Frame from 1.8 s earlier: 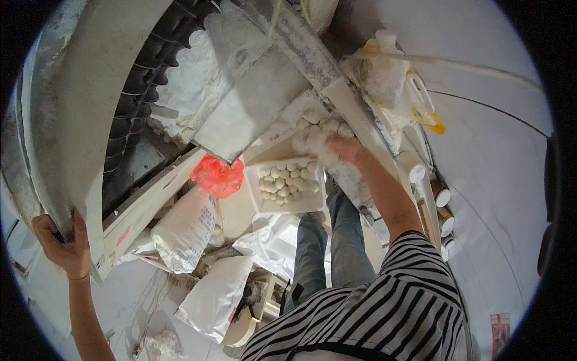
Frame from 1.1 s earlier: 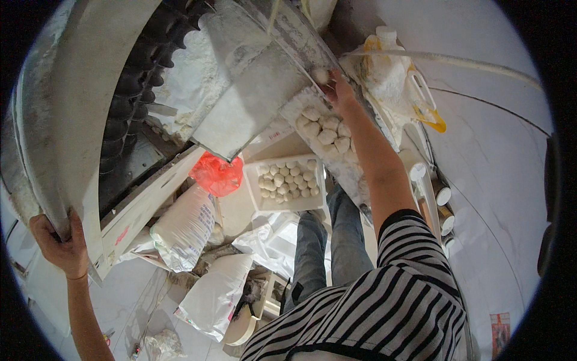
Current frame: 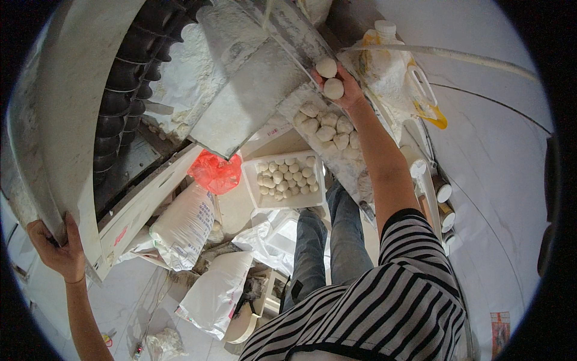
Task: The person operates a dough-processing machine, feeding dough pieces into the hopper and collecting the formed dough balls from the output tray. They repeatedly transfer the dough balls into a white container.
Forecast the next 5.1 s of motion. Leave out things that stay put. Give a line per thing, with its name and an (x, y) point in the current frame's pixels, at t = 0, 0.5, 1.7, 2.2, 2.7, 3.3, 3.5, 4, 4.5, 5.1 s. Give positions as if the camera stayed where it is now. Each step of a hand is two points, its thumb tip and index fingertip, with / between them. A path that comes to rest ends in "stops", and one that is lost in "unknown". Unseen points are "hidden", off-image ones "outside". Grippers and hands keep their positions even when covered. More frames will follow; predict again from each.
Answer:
left hand: (60, 215)/(53, 224) (62, 214)/(53, 225) (106, 191)/(79, 187) (106, 180)/(80, 173) (87, 187)/(61, 177) (79, 245)/(75, 247) stops

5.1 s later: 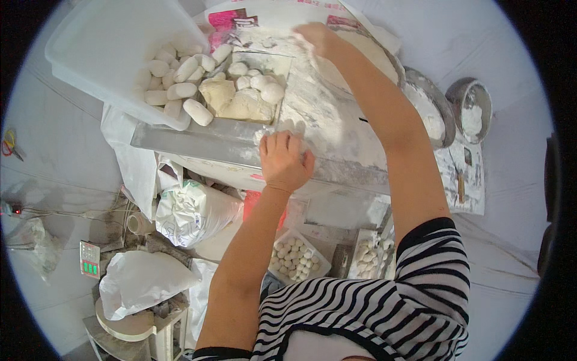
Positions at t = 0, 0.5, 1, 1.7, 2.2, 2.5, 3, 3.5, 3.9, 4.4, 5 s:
left hand: (306, 152)/(299, 138) (283, 138)/(275, 123) (340, 158)/(339, 146) (347, 151)/(350, 137) (350, 156)/(350, 145) (339, 151)/(339, 140) (341, 153)/(343, 142) (333, 149)/(335, 139) (332, 146)/(334, 135) (342, 156)/(344, 145) (338, 158)/(344, 144)
right hand: (304, 45)/(294, 31) (330, 228)/(335, 216) (351, 299)/(351, 299) (372, 263)/(371, 266) (367, 247)/(370, 249) (378, 249)/(378, 250) (375, 231)/(380, 235) (366, 268)/(370, 261) (374, 246)/(374, 257) (373, 262)/(375, 257) (383, 230)/(382, 230)

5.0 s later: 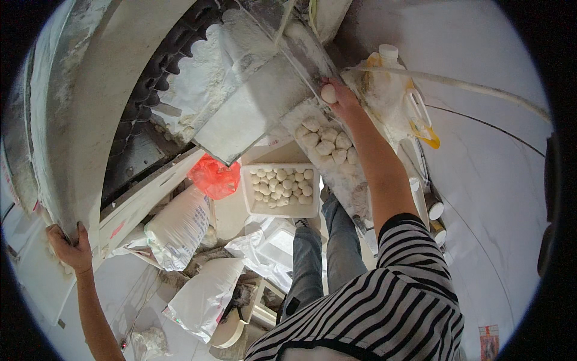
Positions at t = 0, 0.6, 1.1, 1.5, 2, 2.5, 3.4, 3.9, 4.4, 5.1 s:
white plastic container: (280, 190) (280, 190) (280, 190) (280, 190) (280, 190) (278, 192) (239, 229) stops
translucent white plastic container: (278, 242) (278, 242) (278, 242) (278, 242) (278, 242) (278, 242) (299, 241) (274, 264) (281, 183) (282, 177)
handful of round dough balls: (329, 93) (326, 90) (325, 62) (321, 145) hidden hidden hidden hidden hidden hidden
right hand: (331, 78)/(329, 79) (335, 74)/(318, 74) (335, 56)/(327, 57) (325, 136)/(314, 133) (306, 184)/(310, 168) (287, 164)/(290, 159) (303, 209)/(307, 205) (300, 246)/(300, 236) (310, 223)/(320, 217) (367, 161)/(374, 163)

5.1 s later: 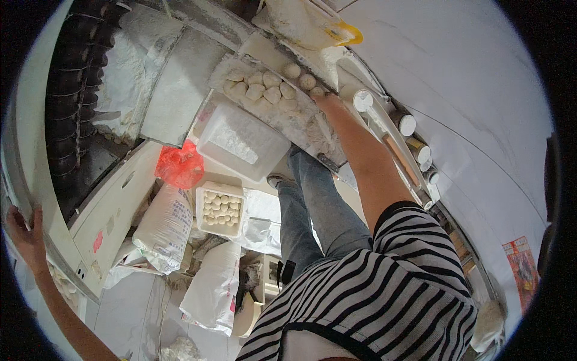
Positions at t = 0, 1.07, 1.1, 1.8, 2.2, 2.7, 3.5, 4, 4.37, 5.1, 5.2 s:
left hand: (29, 210)/(16, 205) (30, 205)/(24, 216) (30, 205)/(24, 216) (32, 206)/(25, 218) (33, 208)/(27, 220) (35, 212)/(28, 224) (41, 204)/(30, 217) (57, 190)/(37, 196) (58, 187)/(40, 191) stops
right hand: (315, 96)/(324, 98) (302, 87)/(311, 80) (299, 86)/(308, 79) (291, 104)/(293, 94) (265, 57)/(285, 58) (267, 75)/(271, 62) (246, 66)/(253, 59) unknown

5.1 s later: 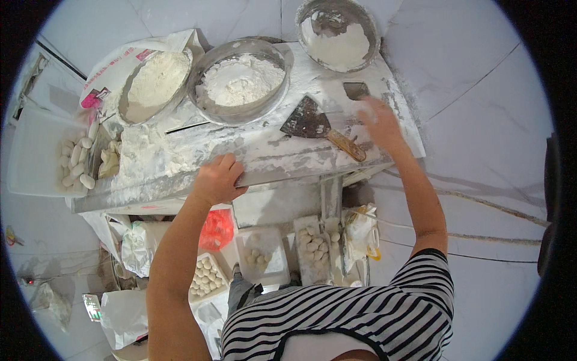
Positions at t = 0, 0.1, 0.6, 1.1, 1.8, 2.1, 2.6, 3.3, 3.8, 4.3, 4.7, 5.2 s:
oblong dough piece: (87, 181) (87, 181) (87, 181) (87, 181) (87, 181) (95, 151) hidden hidden hidden hidden hidden hidden
left hand: (242, 187)/(236, 172) (242, 188)/(237, 172) (247, 186)/(242, 170) (261, 183)/(258, 162) (112, 186)/(95, 181) (108, 169)/(105, 160) (128, 217)/(120, 211) (193, 168)/(180, 163) (178, 166)/(165, 161) (181, 170)/(169, 163) (176, 171)/(164, 164) (181, 171)/(167, 167)
right hand: (358, 121)/(359, 104) (376, 99)/(387, 87) (323, 101)/(313, 88) (235, 78)/(234, 65) (127, 92)/(140, 88) (101, 129)/(107, 111) (212, 242)/(209, 230) (327, 264)/(330, 265) (325, 233)/(331, 243) (324, 227)/(333, 223) (324, 224)/(332, 218) (323, 234)/(330, 233)

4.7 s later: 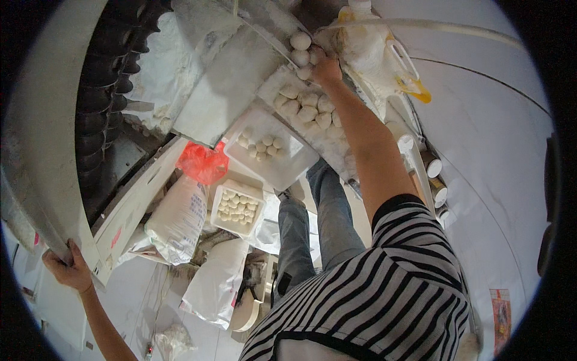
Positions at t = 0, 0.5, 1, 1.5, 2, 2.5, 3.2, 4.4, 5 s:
right hand: (310, 67)/(316, 51) (312, 86)/(325, 76) (307, 67)/(322, 63) (308, 81)/(324, 69) (314, 82)/(328, 76) (310, 78)/(321, 60) (348, 100)/(356, 107) (303, 53)/(304, 52) (307, 34)/(302, 39)

